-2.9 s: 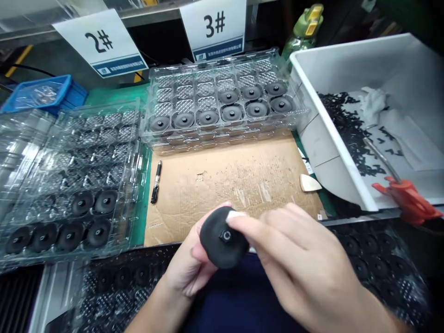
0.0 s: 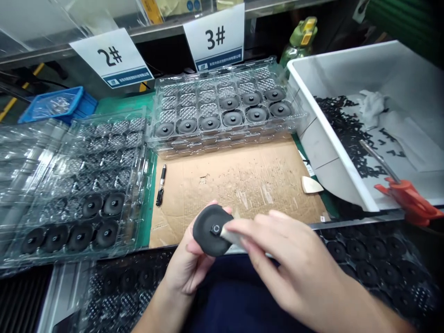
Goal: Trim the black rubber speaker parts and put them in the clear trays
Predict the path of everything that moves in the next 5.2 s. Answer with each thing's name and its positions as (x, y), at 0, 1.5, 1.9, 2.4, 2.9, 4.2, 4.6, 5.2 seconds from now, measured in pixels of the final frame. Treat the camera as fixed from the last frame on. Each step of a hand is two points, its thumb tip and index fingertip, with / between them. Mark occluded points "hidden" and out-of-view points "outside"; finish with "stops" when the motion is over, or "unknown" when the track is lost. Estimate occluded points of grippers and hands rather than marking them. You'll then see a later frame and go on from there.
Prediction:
black rubber speaker part: (214, 230) (210, 225) (202, 225) (221, 232) hidden (211, 216) (217, 240) (251, 260)
white wedge-shaped sponge: (232, 236) (227, 251) (211, 252) (220, 206) (211, 196) (237, 197) stops
left hand: (202, 241)/(212, 207) (203, 248)/(206, 201) (207, 249)/(203, 204) (205, 248)/(215, 205) unknown
right hand: (245, 244)/(222, 230) (245, 248)/(227, 232) (219, 253)/(200, 233) (236, 235)/(214, 218) (224, 205)/(207, 192) (243, 202)/(238, 192) (230, 247)/(222, 236) (271, 280)/(263, 265)

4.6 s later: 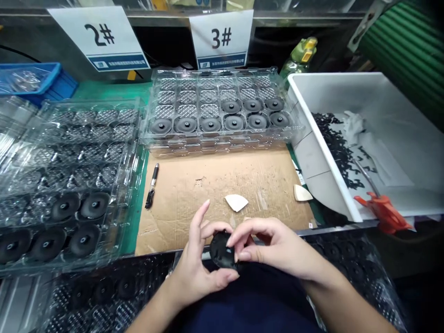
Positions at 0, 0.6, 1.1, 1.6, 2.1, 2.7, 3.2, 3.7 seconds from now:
black rubber speaker part: (223, 252) (259, 273) (292, 254) (310, 237) (321, 244) (297, 248) (293, 257) (297, 260)
left hand: (237, 278)/(206, 203) (277, 320)/(241, 211) (309, 299)/(269, 203) (308, 269)/(321, 209) (335, 288)/(305, 198) (312, 289)/(291, 204) (311, 300)/(274, 205) (316, 309)/(278, 207)
right hand: (237, 259)/(228, 247) (279, 294)/(271, 279) (309, 272)/(303, 265) (324, 250)/(320, 247) (341, 270)/(338, 254) (308, 268)/(308, 264) (307, 273)/(301, 267) (314, 281)/(311, 267)

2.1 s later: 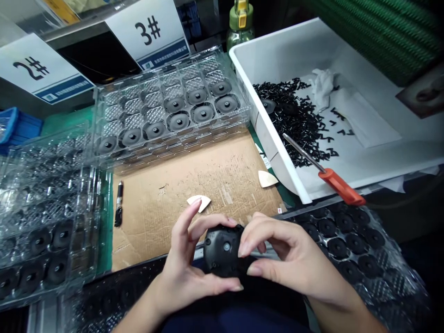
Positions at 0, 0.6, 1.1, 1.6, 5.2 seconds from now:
black rubber speaker part: (225, 250) (208, 256) (196, 268) (200, 271) hidden
left hand: (239, 296)/(198, 203) (221, 297)/(189, 212) (196, 318)/(195, 210) (204, 325)/(197, 212) (149, 224)/(161, 221)
right hand: (248, 274)/(242, 257) (227, 273)/(215, 272) (210, 284)/(204, 278) (213, 292)/(211, 278) outside

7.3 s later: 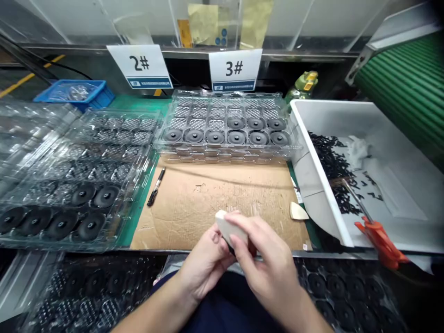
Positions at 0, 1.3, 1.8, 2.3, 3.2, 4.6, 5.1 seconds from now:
black rubber speaker part: (232, 248) hidden (197, 252) (190, 234) (201, 245) hidden (182, 234)
white wedge-shaped sponge: (230, 229) (192, 275) (235, 220) (229, 222) (210, 226) (192, 243) (223, 225)
right hand: (243, 235)/(230, 214) (215, 260)/(195, 263) (233, 227)/(231, 211) (223, 230)/(216, 222) (233, 242)/(212, 232) (216, 251)/(189, 250) (228, 225)/(218, 218)

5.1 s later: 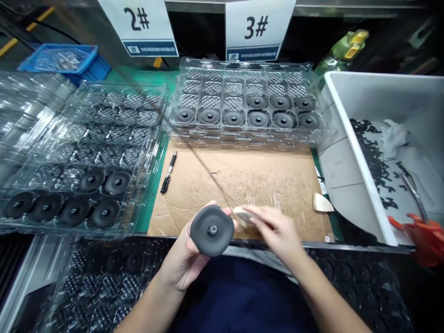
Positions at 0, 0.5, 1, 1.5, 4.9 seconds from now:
black rubber speaker part: (212, 230) (212, 225) (221, 238) (226, 257) (226, 230)
white wedge-shaped sponge: (243, 216) (204, 244) (242, 232) (204, 239) (242, 202)
left hand: (204, 242)/(213, 206) (212, 241)/(215, 205) (213, 254)/(225, 213) (229, 253)/(240, 226) (212, 237)/(229, 207)
right hand: (252, 217)/(241, 209) (220, 264)/(198, 237) (255, 244)/(235, 225) (238, 255)/(208, 250) (252, 209)/(234, 202)

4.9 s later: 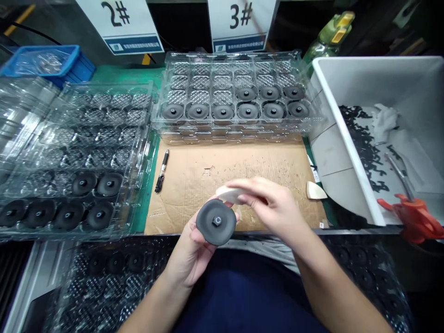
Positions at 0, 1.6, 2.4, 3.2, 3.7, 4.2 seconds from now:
black rubber speaker part: (216, 222) (216, 244) (206, 244) (217, 256) (215, 256) (215, 240)
white wedge-shaped sponge: (230, 194) (194, 228) (239, 197) (190, 254) (204, 232) (194, 223)
left hand: (200, 229)/(219, 200) (196, 243)/(224, 219) (175, 238)/(217, 215) (200, 258)/(223, 219) (209, 263)/(219, 239) (203, 243)/(217, 218)
right hand: (241, 200)/(223, 194) (233, 224)/(205, 220) (245, 199)/(244, 183) (243, 250)/(214, 239) (222, 245)/(196, 239) (229, 227)/(198, 224)

